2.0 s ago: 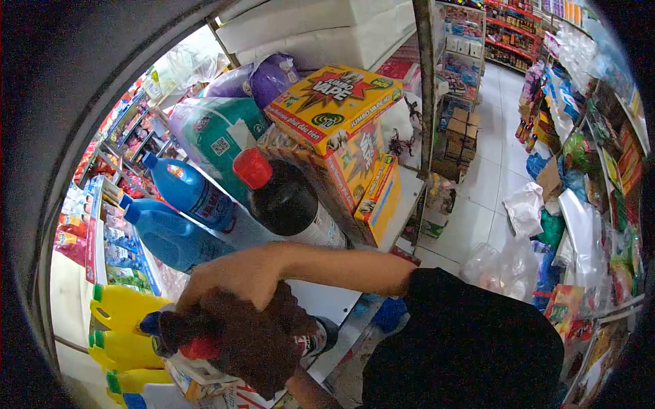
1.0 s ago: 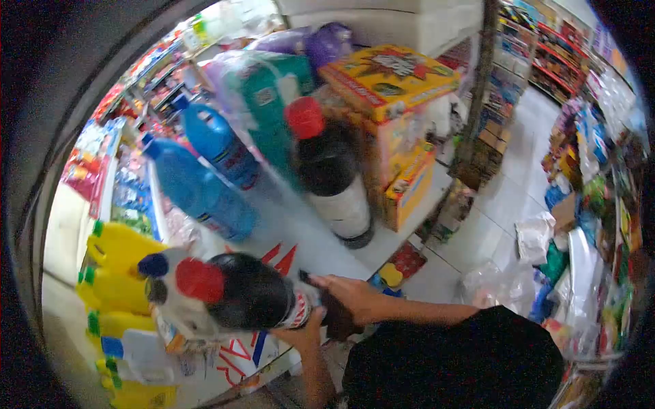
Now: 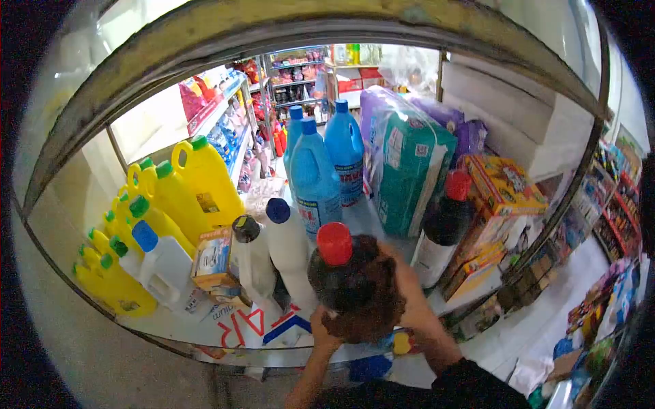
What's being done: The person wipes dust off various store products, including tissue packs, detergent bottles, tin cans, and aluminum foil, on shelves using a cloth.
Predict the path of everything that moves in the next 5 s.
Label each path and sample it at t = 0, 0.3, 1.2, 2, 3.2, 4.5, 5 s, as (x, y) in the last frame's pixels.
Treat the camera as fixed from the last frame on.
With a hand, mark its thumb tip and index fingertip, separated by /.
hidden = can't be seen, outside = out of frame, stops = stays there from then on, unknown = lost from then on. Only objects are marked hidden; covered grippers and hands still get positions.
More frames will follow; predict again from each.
brown cloth: (370, 302) (373, 317) (377, 337) (384, 331) (375, 315) (350, 330) outside
black bottle with red cap: (341, 278) (336, 281) (345, 289) (351, 268) (390, 226) stops
left hand: (347, 316)/(337, 304) (338, 310)/(335, 299) (356, 324)/(338, 303) (363, 327)/(343, 295) (336, 306)/(336, 302) (288, 354)/(284, 349) outside
right hand: (359, 303)/(366, 249) (360, 311)/(359, 275) (375, 334)/(378, 308) (379, 334)/(384, 315) (368, 322)/(371, 290) (353, 348)/(351, 323) outside

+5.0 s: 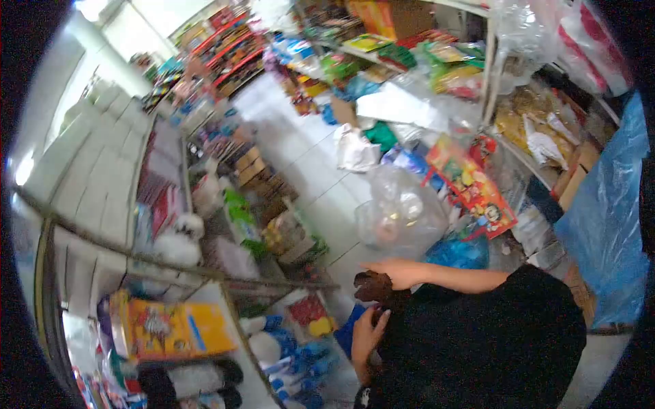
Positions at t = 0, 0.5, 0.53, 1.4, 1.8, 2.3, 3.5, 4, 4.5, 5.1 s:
brown cloth: (372, 286) (410, 204) (405, 205) (307, 155) (323, 155) (346, 119) (380, 70) (360, 51) (365, 64) (355, 56)
red and green Sakura foil box: (401, 45) (401, 45) (401, 45) (401, 45) (401, 45) (401, 45) (389, 47) (387, 45) (389, 48) (369, 53)
left hand: (387, 312)/(378, 304) (387, 226)/(379, 221) (383, 227)/(375, 223) (272, 148)/(270, 150) (287, 137)/(286, 138) (323, 97)/(323, 99) (365, 60)/(364, 54) (360, 63)/(360, 60) (359, 67)/(358, 59) (331, 70)/(332, 57)
right hand: (378, 289)/(361, 269) (416, 201)/(404, 191) (412, 203)/(399, 193) (310, 155)/(310, 150) (326, 157)/(328, 158) (346, 120)/(350, 122) (383, 69)/(388, 70) (357, 55)/(362, 54) (361, 62)/(373, 64) (358, 54)/(358, 54)

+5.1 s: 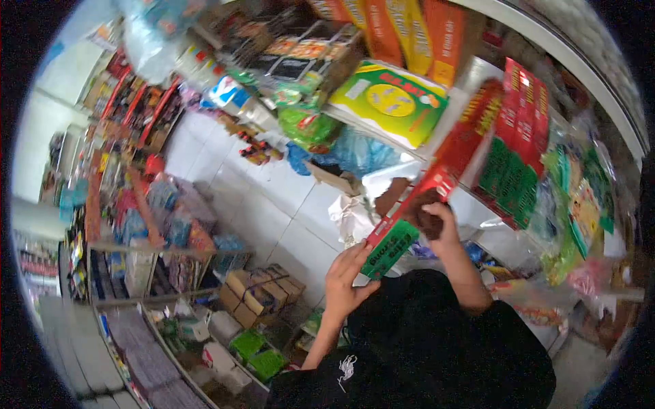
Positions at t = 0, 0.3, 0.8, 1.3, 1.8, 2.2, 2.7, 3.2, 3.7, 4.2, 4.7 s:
brown cloth: (420, 210) (465, 155) (567, 163) (599, 200) (590, 170) (441, 218) (530, 232) (552, 240) (552, 180) (558, 183) (438, 178)
red and green Sakura foil box: (440, 179) (444, 200) (439, 223) (462, 271) (463, 236) (500, 247) (530, 260) (463, 236) (460, 204) (451, 190) (459, 141)
left hand: (376, 279)/(370, 245) (339, 281)/(329, 259) (293, 260)/(280, 243) (304, 298)/(293, 260) (317, 286)/(307, 249) (358, 281)/(347, 241) (393, 271)/(396, 233) (312, 196)/(317, 208) (317, 226)/(320, 201) (309, 227)/(289, 204) (385, 230)/(365, 206)
right hand: (430, 208)/(424, 196) (503, 193)/(497, 172) (594, 232)/(594, 202) (563, 240)/(562, 218) (612, 217)/(608, 188) (526, 235)/(519, 214) (565, 279)/(567, 257) (574, 304)/(582, 284) (581, 229)/(581, 197) (587, 195)/(578, 167) (442, 166)/(442, 153)

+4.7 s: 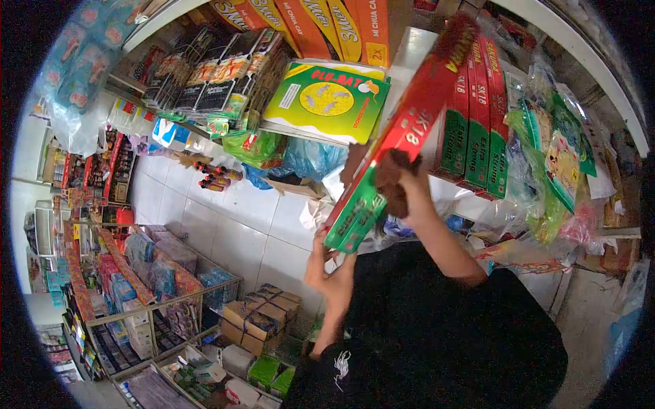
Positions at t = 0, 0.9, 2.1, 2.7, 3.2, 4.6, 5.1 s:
brown cloth: (392, 179) (407, 213) (433, 233) (439, 234) (437, 238) (457, 219) (431, 233)
red and green Sakura foil box: (407, 131) (414, 109) (421, 86) stops
red and green Sakura foil box: (457, 100) (457, 100) (457, 100) (459, 97) (456, 96) (456, 124) (442, 145)
left hand: (351, 245)/(322, 227) (399, 203)/(381, 188) (416, 174)/(394, 157) (446, 159)/(447, 183) (446, 166)/(446, 183) (428, 226)/(427, 215) (417, 250)/(408, 230)
right hand: (394, 165)/(391, 149) (404, 211)/(399, 201) (432, 227)/(426, 223) (454, 222)/(439, 220) (453, 231)/(439, 236) (458, 221)/(457, 201) (431, 232)/(416, 213)

